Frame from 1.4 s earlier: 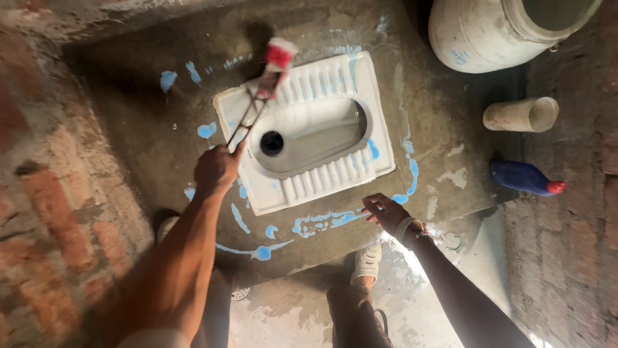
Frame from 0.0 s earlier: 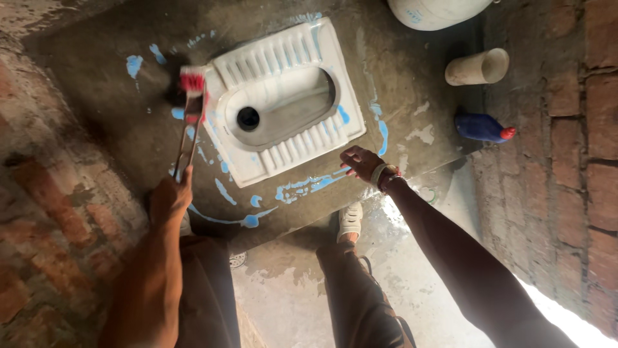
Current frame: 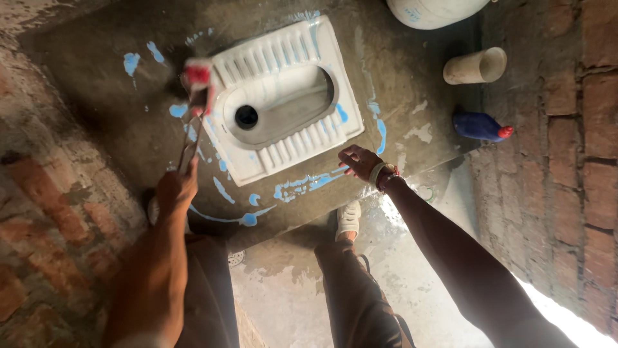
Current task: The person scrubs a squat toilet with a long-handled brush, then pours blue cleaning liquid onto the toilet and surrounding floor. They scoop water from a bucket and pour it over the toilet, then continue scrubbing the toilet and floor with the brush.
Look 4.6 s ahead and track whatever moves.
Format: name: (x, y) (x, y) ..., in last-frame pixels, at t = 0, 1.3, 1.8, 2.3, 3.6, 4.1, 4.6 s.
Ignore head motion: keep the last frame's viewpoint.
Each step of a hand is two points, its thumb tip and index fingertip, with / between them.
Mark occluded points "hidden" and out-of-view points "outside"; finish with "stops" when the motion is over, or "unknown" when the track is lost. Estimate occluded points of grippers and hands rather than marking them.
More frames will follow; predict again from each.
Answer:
long-handled brush with red and white bristles: (194, 119) (146, 195) (394, 215) (328, 217) (311, 154) (300, 102) (314, 90)
left hand: (196, 158)/(182, 182) (152, 254)/(160, 279) (356, 319)/(350, 301) outside/(298, 325) (293, 265)/(289, 251) (244, 185)/(247, 180) (240, 181)/(241, 178)
right hand: (341, 156)/(343, 156) (380, 223)/(377, 214) (335, 253)/(328, 243) (310, 239)/(307, 239) (301, 193)/(312, 178) (321, 127)/(333, 117) (311, 109)/(322, 109)

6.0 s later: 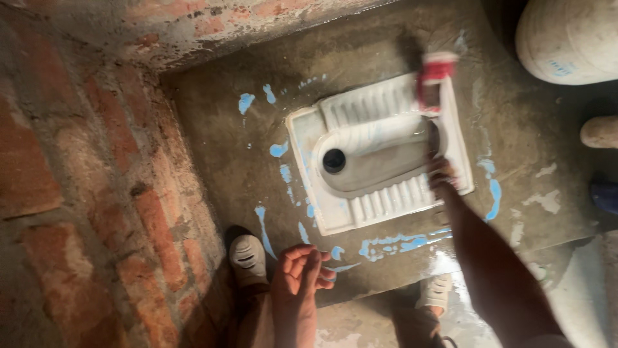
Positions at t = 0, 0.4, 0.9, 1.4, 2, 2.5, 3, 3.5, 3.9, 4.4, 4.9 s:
long-handled brush with red and white bristles: (434, 126) (320, 143) (351, 128) (367, 123) (333, 142) (304, 142) (390, 112) (380, 115) (344, 142) (406, 115) (476, 119)
left hand: (316, 256)/(316, 249) (306, 253)/(307, 246) (287, 262)/(287, 256) (288, 250)/(290, 246) (292, 248)/(293, 237) (187, 235)/(236, 184) (251, 169)/(265, 151) (382, 178)/(389, 186) (293, 166)/(293, 169) (303, 138)/(302, 139) (299, 143)/(296, 144)
right hand: (419, 164)/(421, 152) (332, 172)/(335, 165) (349, 169)/(347, 156) (359, 147)/(369, 149) (338, 158)/(353, 162) (321, 162)/(335, 164) (388, 143)/(392, 130) (371, 125)/(370, 140) (355, 158)/(365, 156) (412, 133)/(420, 139) (473, 139)/(479, 147)

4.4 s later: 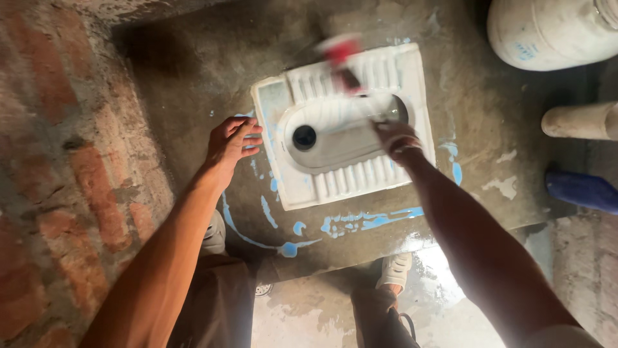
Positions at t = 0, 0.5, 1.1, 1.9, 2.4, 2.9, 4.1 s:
long-handled brush with red and white bristles: (368, 106) (435, 115) (444, 218) (464, 186) (443, 238) (404, 267) (494, 227)
left hand: (250, 122)/(252, 125) (245, 128)/(244, 130) (287, 145)/(282, 134) (321, 154)/(313, 146) (321, 157)/(314, 150) (322, 154)/(315, 144) (366, 227)/(354, 210)
right hand: (371, 126)/(381, 132) (431, 135)/(437, 144) (448, 232)/(457, 243) (460, 199)/(465, 214) (442, 262)/(442, 241) (386, 257)/(394, 248) (503, 247)/(509, 245)

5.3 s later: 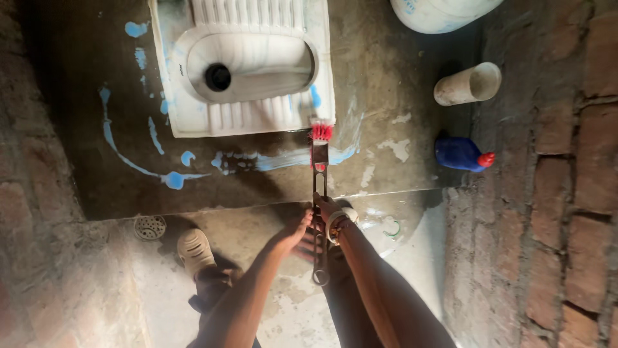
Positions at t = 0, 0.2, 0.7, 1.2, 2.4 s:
long-handled brush with red and white bristles: (320, 193) (319, 183) (289, 179) (327, 179) (208, 187)
left hand: (310, 207)/(312, 224) (315, 211)/(313, 226) (272, 207)/(274, 201) (304, 217)/(304, 214) (185, 204)/(178, 207)
right hand: (315, 194)/(313, 203) (321, 185)/(327, 182) (289, 163)/(282, 172) (320, 171)/(316, 181) (219, 170)/(215, 182)

